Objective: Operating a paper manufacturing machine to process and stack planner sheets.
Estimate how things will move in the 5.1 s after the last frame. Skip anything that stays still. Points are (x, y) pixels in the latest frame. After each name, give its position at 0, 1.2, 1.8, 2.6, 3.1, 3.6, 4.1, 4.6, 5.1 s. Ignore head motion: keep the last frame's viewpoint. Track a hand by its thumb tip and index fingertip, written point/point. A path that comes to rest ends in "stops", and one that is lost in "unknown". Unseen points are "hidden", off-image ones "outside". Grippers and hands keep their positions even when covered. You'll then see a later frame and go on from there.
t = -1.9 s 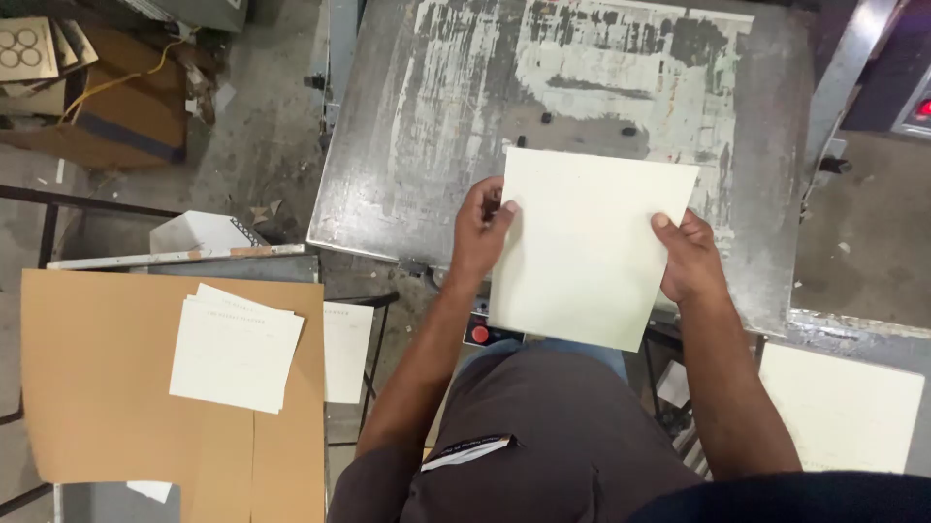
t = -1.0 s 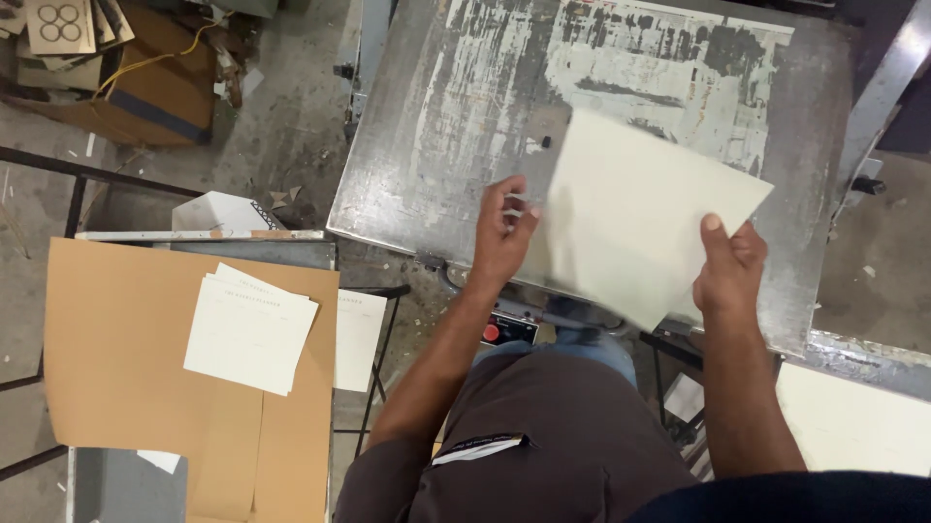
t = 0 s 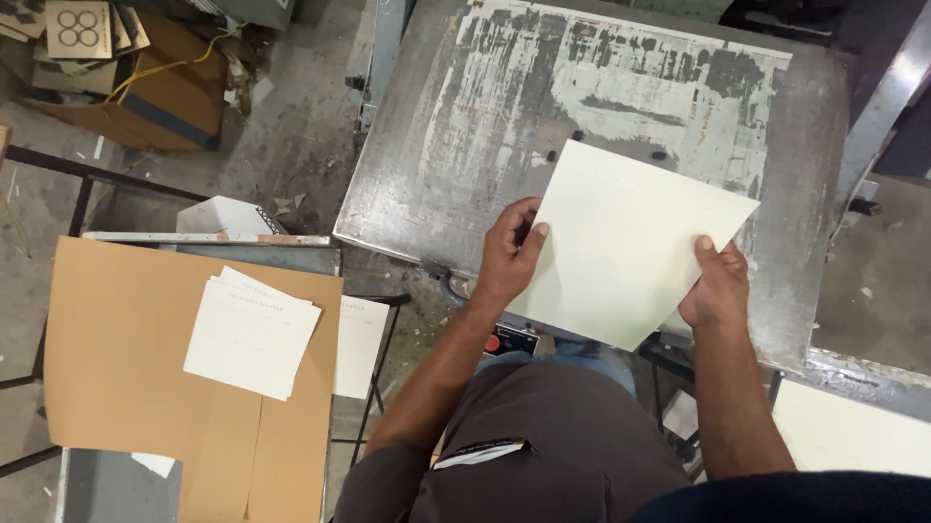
cream weekly planner sheet: (623, 243) (611, 252) (613, 245) (582, 245) (574, 253) (582, 260) (592, 256) (597, 246) (609, 234)
left hand: (546, 227)/(543, 203) (532, 229)/(528, 209) (538, 229)/(535, 208) (535, 264)/(544, 247) (525, 276)/(544, 254) (529, 277)/(548, 257) (526, 273)/(543, 253) (525, 265)/(539, 241) (512, 224)/(538, 225)
right hand: (702, 238)/(694, 222) (686, 239)/(676, 226) (690, 237)/(684, 218) (552, 327)/(554, 279) (640, 261)/(653, 242) (637, 261)/(629, 247) (650, 262)/(649, 248) (657, 262)/(660, 247) (677, 263)/(688, 249)

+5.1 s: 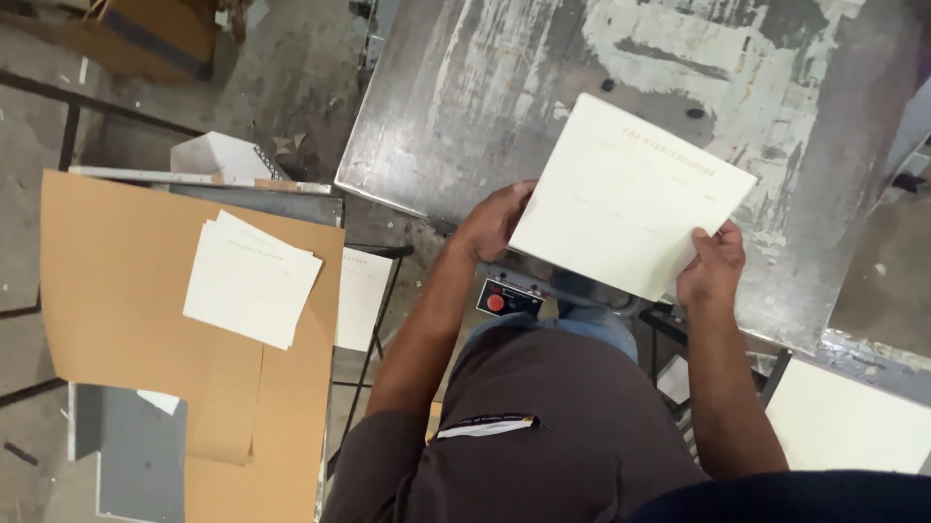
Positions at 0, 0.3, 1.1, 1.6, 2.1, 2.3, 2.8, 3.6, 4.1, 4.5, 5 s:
cream weekly planner sheet: (628, 199) (627, 175) (607, 196) (598, 208) (591, 208) (594, 208) (597, 205) (601, 205) (482, 164) (277, 223) (235, 281)
left hand: (524, 184)/(552, 185) (522, 195)/(541, 164) (530, 195)/(544, 174) (526, 200)/(537, 177) (523, 202)/(534, 180) (524, 202)/(535, 182) (526, 203)/(539, 183) (529, 202)/(540, 182) (411, 203)/(409, 183) (230, 283)/(213, 270) (203, 325)/(159, 360)
right hand: (698, 233)/(712, 218) (665, 241)/(683, 214) (653, 245)/(653, 230) (653, 233)/(653, 218) (650, 232)/(650, 215) (650, 231)/(650, 215) (651, 228)/(650, 214) (654, 225)/(653, 211) (626, 232)/(631, 213) (606, 220)/(607, 205) (606, 217)/(612, 202)

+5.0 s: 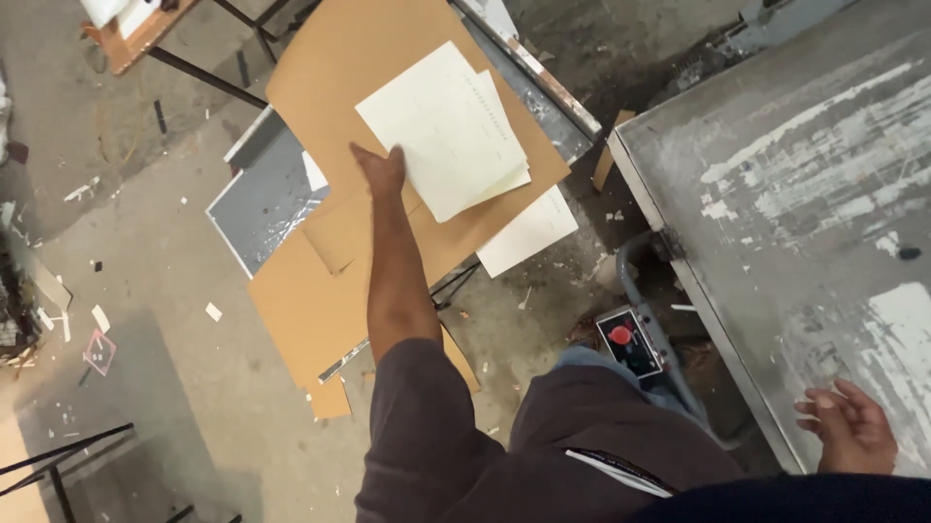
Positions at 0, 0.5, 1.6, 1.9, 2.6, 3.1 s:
cream weekly planner sheet: (442, 131) (468, 147) stops
left hand: (397, 144)/(348, 140) (581, 295)/(590, 265) (577, 346)/(579, 342) (559, 332)/(566, 324) (575, 338)/(580, 330) (576, 338)/(581, 329)
right hand: (823, 401)/(838, 392) (793, 431)/(804, 417) outside outside outside outside

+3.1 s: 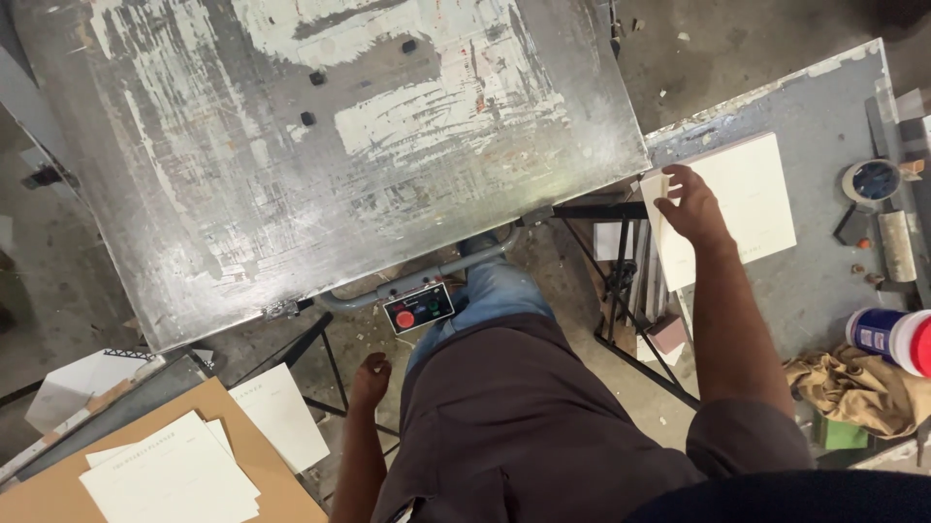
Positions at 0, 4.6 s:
cream weekly planner sheet: (726, 206) (737, 237)
left hand: (388, 361)/(384, 351) (439, 317)/(413, 306)
right hand: (654, 202)/(665, 176) (700, 12)/outside

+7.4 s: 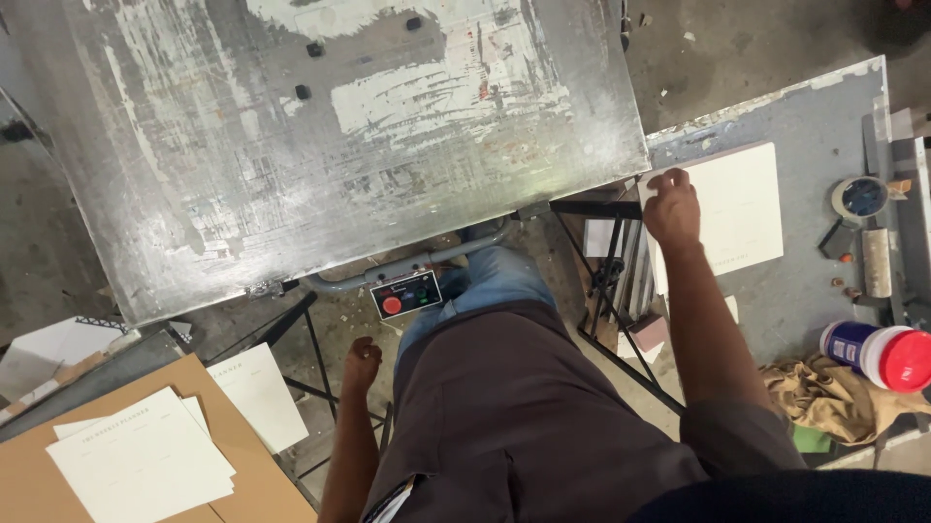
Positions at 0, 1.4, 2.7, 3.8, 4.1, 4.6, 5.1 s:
cream weekly planner sheet: (719, 215) (407, 187) (352, 123) stops
left hand: (376, 347)/(371, 336) (396, 223)/(410, 227) (349, 187)/(323, 166) (362, 227)/(318, 180) stops
right hand: (656, 197)/(653, 180) (411, 258)/(414, 255) (444, 159)/(451, 131) (448, 201)/(452, 127) (449, 201)/(456, 128) (441, 197)/(453, 129) (439, 164)/(455, 121)

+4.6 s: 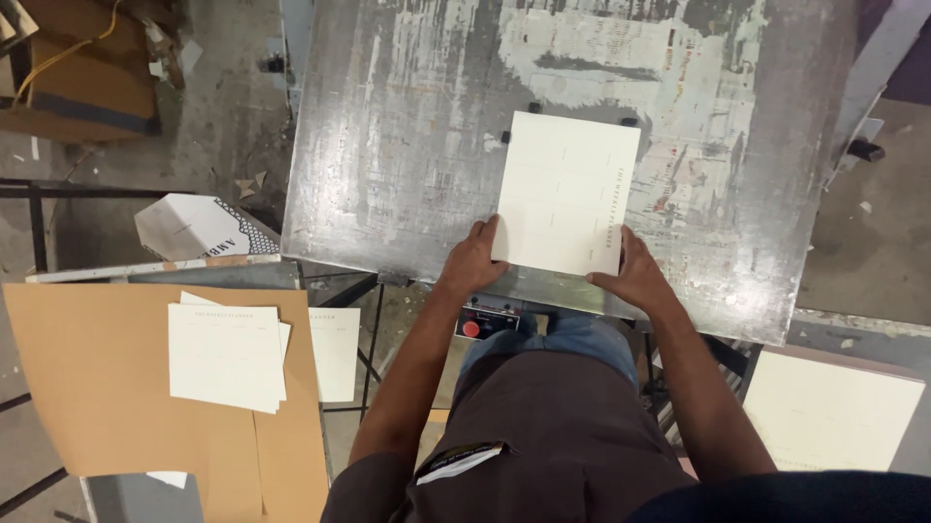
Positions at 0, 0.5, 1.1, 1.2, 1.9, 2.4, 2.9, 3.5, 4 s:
right hand: (589, 280)/(626, 226) (599, 250)/(630, 218) (604, 203)/(630, 187) (604, 202)/(631, 187) (607, 198)/(633, 184) (533, 195)/(546, 150) (511, 176)/(517, 137) (500, 164)/(516, 126) (566, 185)/(594, 147)

